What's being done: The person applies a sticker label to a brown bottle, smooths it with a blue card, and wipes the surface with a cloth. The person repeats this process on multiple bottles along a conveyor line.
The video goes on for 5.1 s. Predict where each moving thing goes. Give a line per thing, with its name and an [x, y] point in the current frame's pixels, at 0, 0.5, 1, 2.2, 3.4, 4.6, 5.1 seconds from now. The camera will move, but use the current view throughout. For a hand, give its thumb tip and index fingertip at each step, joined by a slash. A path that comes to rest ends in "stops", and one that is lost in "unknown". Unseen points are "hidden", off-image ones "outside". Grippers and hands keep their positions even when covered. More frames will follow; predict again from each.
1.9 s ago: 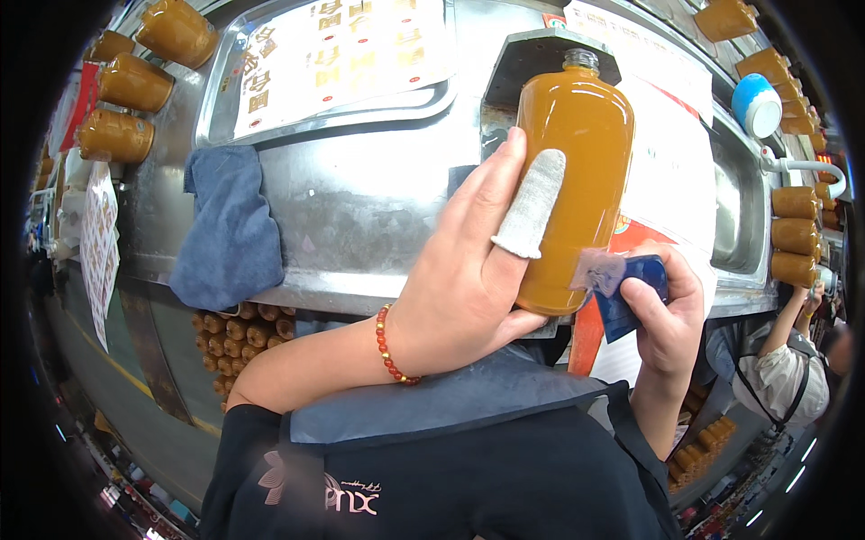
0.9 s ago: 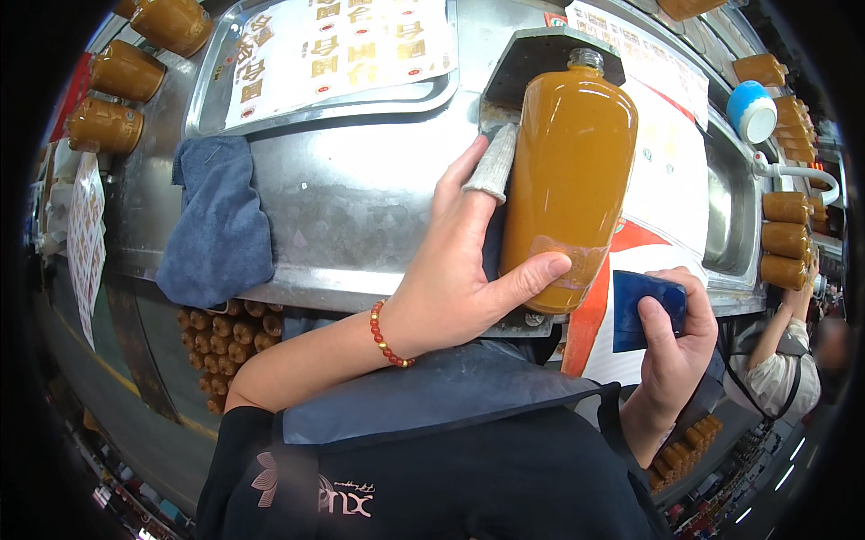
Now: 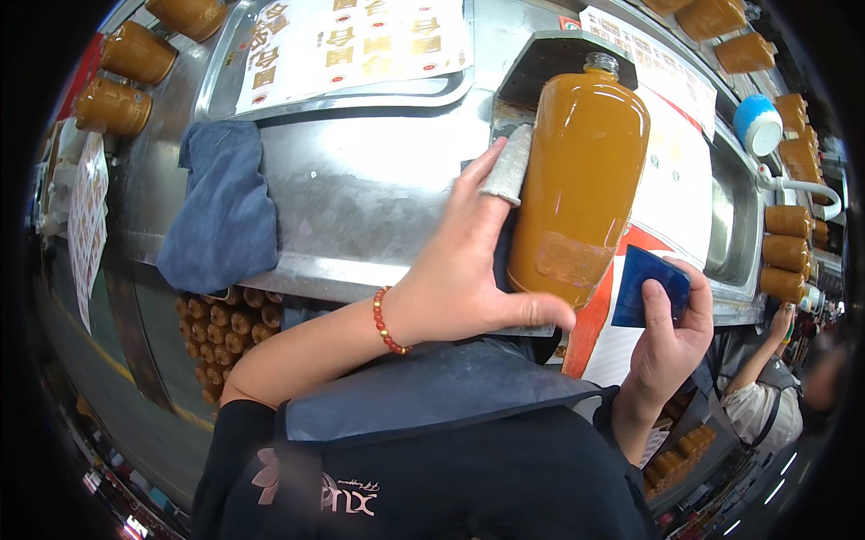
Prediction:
brown glazed bottle: [581, 182] [590, 183] [589, 181] [584, 183] [580, 186] [562, 180] [560, 180]
blue squeegee card: [649, 286] [565, 328] [587, 280] [616, 284] [595, 299] [663, 293] [656, 294]
translucent sticker label: [573, 259] [583, 259] [584, 254] [577, 261] [558, 257] [530, 257] [528, 252]
left hand: [563, 325]/[536, 185] [557, 299]/[550, 190] [559, 289]/[535, 214] [560, 292]/[580, 180] [553, 291]/[559, 202] [567, 273]/[544, 156] [578, 265]/[529, 190]
right hand: [640, 284]/[664, 261] [585, 351]/[574, 319] [591, 337]/[574, 291] [627, 292]/[624, 251] [607, 337]/[593, 306] [641, 298]/[671, 276] [633, 302]/[665, 278]

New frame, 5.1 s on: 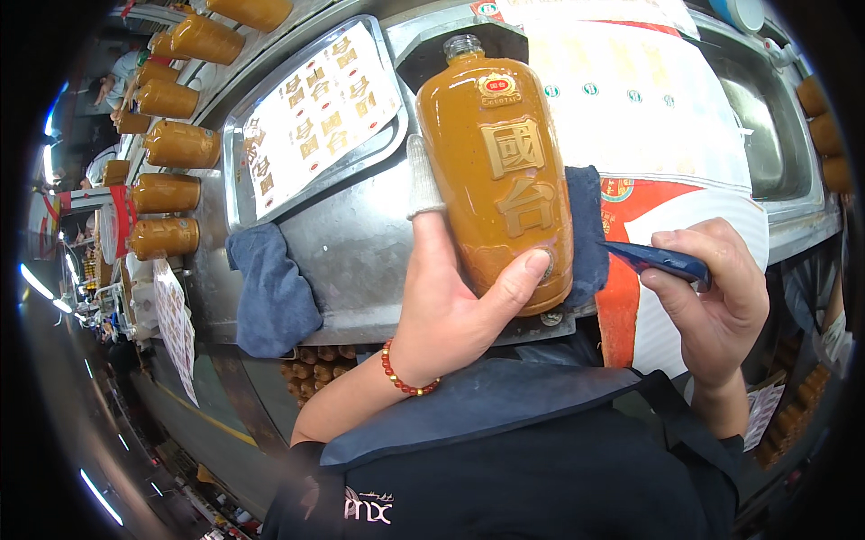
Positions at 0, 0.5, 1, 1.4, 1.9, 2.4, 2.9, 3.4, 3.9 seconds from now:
brown glazed bottle: [496, 178] [497, 179] [500, 179] [500, 180] [502, 178] [501, 180] [503, 176] [510, 177] [516, 176]
blue squeegee card: [657, 261] [651, 258] [576, 279] [577, 279] [552, 303] [594, 294] [632, 285] [604, 266] [581, 314]
translucent sticker label: [488, 262] [491, 264] [494, 267] [495, 266] [497, 264] [497, 261] [498, 255] [501, 260] [513, 258]
left hand: [541, 259]/[479, 200] [536, 268]/[472, 185] [536, 286]/[466, 166] [550, 329]/[450, 171] [549, 318]/[443, 170] [539, 303]/[446, 161] [535, 291]/[445, 155] [548, 294]/[448, 153] [552, 290]/[458, 152]
right hand: [635, 278]/[657, 238] [631, 278]/[650, 234] [595, 311]/[579, 275] [594, 324]/[577, 283] [596, 320]/[577, 281] [590, 306]/[592, 277] [618, 280]/[608, 257] [599, 299]/[568, 266] [568, 335]/[561, 304]

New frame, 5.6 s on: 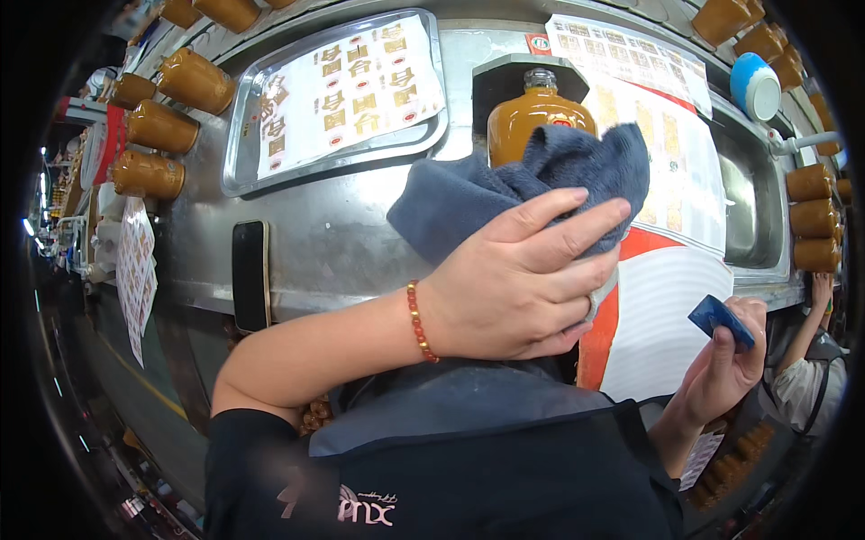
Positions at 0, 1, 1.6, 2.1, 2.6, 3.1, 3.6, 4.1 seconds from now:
brown glazed bottle: [541, 146] [541, 146] [550, 200] [547, 199] [547, 200] [543, 201] [543, 201] [553, 193]
blue squeegee card: [720, 323] [580, 299] [539, 308] [542, 198] [601, 178] [625, 270] [615, 185] [520, 283]
blue-grey wiping cloth: [527, 193] [339, 218] stops
left hand: [576, 326]/[566, 293] [520, 339]/[454, 163] [552, 328]/[505, 162] [551, 326]/[505, 160] [546, 326]/[500, 161] [540, 330]/[494, 159] stops
right hand: [710, 332]/[726, 312] [591, 335]/[576, 299] [600, 264]/[569, 235] [584, 197]/[569, 171] [596, 233]/[574, 209] [612, 246]/[620, 226] [601, 231]/[592, 207] [585, 260]/[562, 235]

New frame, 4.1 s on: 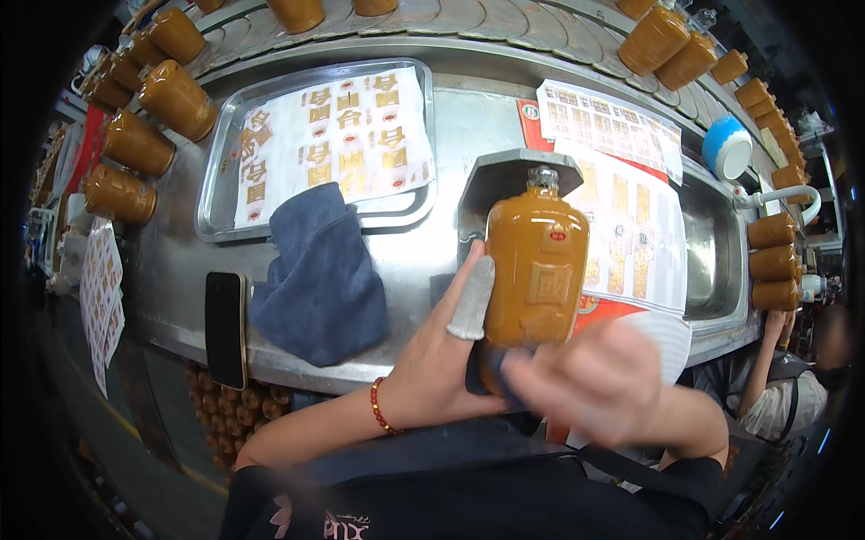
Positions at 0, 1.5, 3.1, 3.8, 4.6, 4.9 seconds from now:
brown glazed bottle: [535, 277] [527, 288] [525, 292] stops
blue squeegee card: [508, 370] [607, 243] [571, 376] [565, 396] [549, 372] [570, 368]
left hand: [515, 397]/[490, 253] [515, 381]/[491, 251] [506, 362]/[508, 274] [510, 371]/[508, 283] [519, 359]/[517, 296] [517, 362]/[516, 299]
right hand: [565, 347]/[550, 331] [582, 298]/[575, 279] [559, 373]/[571, 365] [553, 390]/[571, 378] [566, 399]/[553, 374] [572, 387]/[561, 364]

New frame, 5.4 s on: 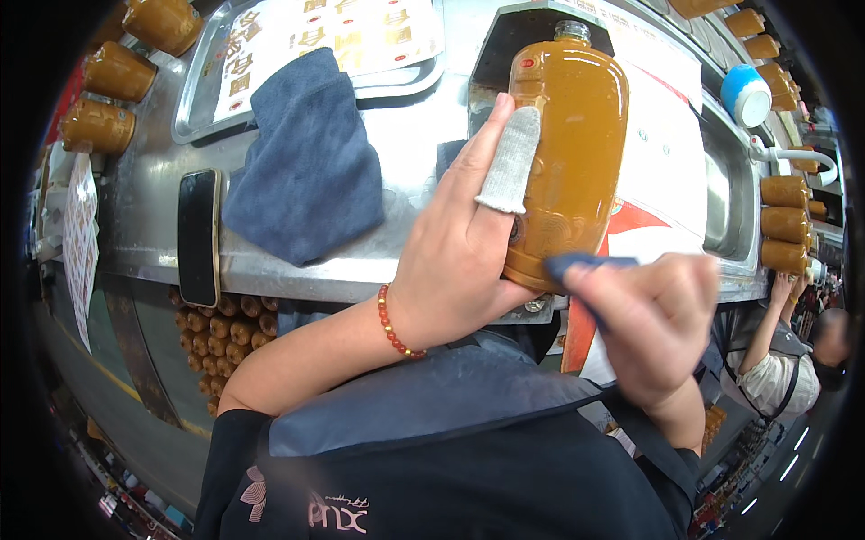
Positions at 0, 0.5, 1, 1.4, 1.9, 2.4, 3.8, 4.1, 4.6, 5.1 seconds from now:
blue squeegee card: [584, 277] [601, 259] [644, 262] [648, 216] [661, 246] [609, 286] [599, 291] [612, 297] [605, 313] [593, 290]
left hand: [561, 269]/[541, 119] [560, 266]/[545, 127] [550, 276]/[539, 118] [549, 270]/[545, 136] [547, 270]/[576, 136] [547, 255]/[577, 132] [541, 262]/[585, 148] [525, 281]/[557, 141] [527, 263]/[546, 129] [573, 194]/[550, 114]
right hand: [605, 294]/[591, 259] [609, 287]/[595, 249] [628, 262]/[634, 226] [619, 231]/[627, 209] [654, 239]/[662, 217] [596, 284]/[606, 265] [586, 283]/[602, 266] [604, 287]/[616, 269] [591, 307]/[613, 283] [585, 281]/[592, 267]

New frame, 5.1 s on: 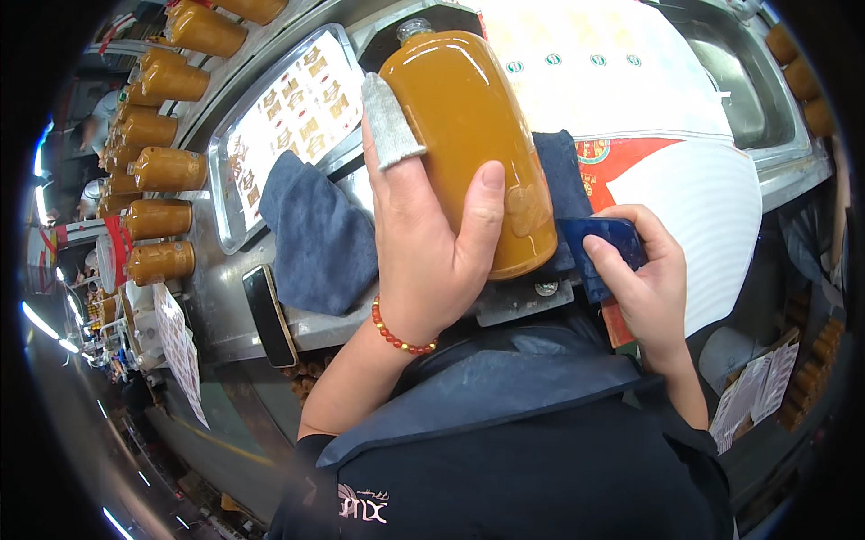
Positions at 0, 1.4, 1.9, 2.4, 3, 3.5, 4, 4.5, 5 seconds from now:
blue squeegee card: [601, 252] [548, 287] [576, 231] [565, 237] [557, 75] [636, 133] [612, 258] [595, 257] [596, 266]
translucent sticker label: [530, 208] [516, 224] [493, 229] [487, 234] [489, 230] [483, 231] hidden hidden hidden
left hand: [499, 174]/[449, 113] [446, 118]/[435, 99] [418, 116]/[441, 104] [433, 115]/[450, 96] [434, 112]/[444, 84] [450, 118]/[418, 86] [468, 158]/[433, 95] [474, 175]/[413, 88] [455, 156]/[414, 99]
right hand: [587, 247]/[592, 229] [583, 287]/[536, 276] [604, 255]/[566, 222] [590, 247]/[553, 226] [557, 126]/[533, 92] [612, 134]/[624, 102] [590, 255]/[606, 240] [579, 250]/[590, 242] [578, 252]/[592, 248]

